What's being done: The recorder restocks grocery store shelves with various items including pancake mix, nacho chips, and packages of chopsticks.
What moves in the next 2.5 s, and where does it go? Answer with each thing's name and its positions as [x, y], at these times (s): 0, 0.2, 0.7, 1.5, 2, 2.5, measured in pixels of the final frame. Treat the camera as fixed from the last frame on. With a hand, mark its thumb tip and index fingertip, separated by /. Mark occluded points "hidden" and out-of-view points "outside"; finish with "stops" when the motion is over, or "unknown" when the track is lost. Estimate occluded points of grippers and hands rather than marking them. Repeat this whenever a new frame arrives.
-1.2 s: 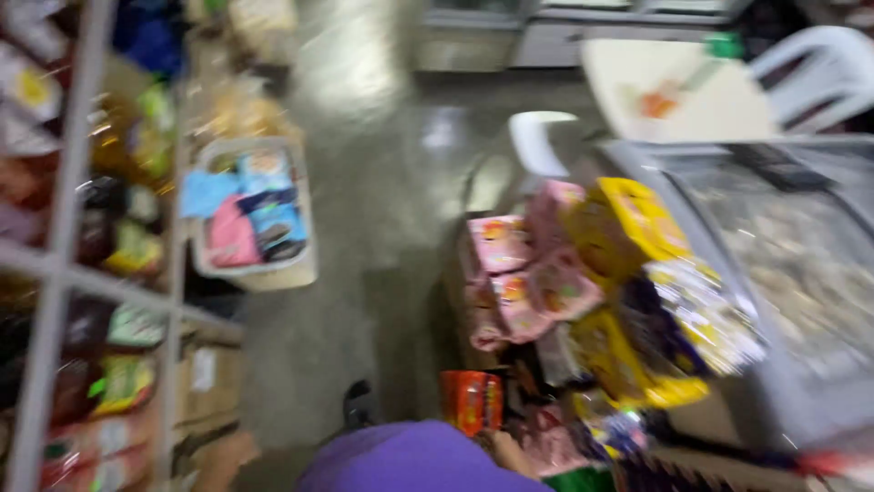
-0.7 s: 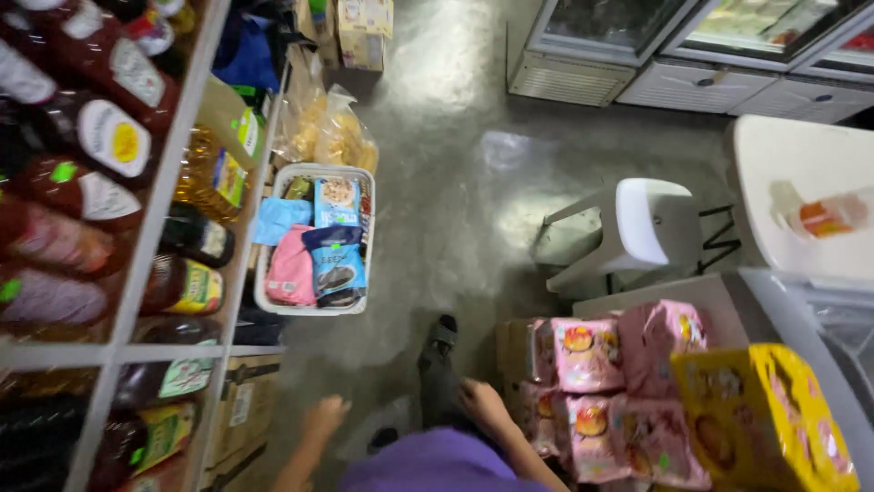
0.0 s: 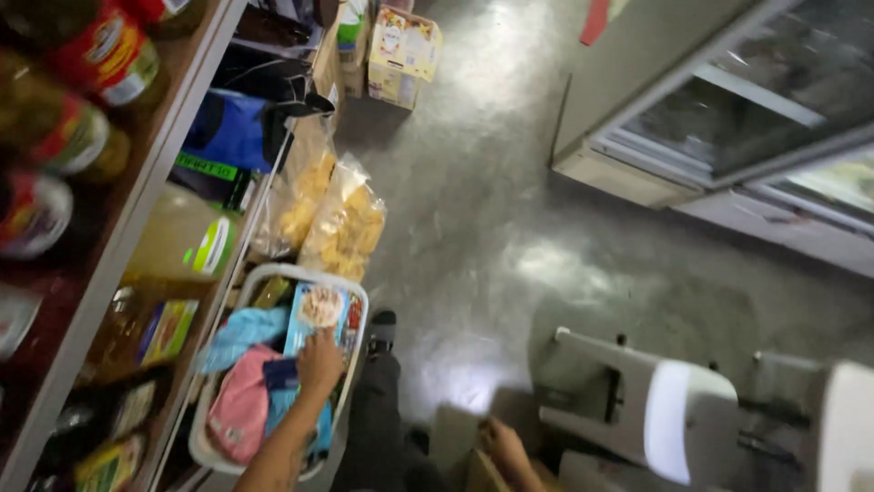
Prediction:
clear bag of nacho chips: [344, 225] [344, 225] [345, 211] [576, 443] outside outside
left hand: [339, 345]/[331, 328] [321, 282]/[300, 266] [321, 256]/[319, 264] [574, 454]/[575, 470] outside outside
right hand: [481, 433]/[479, 426] [457, 420]/[453, 418] [429, 381]/[425, 382] outside outside unknown

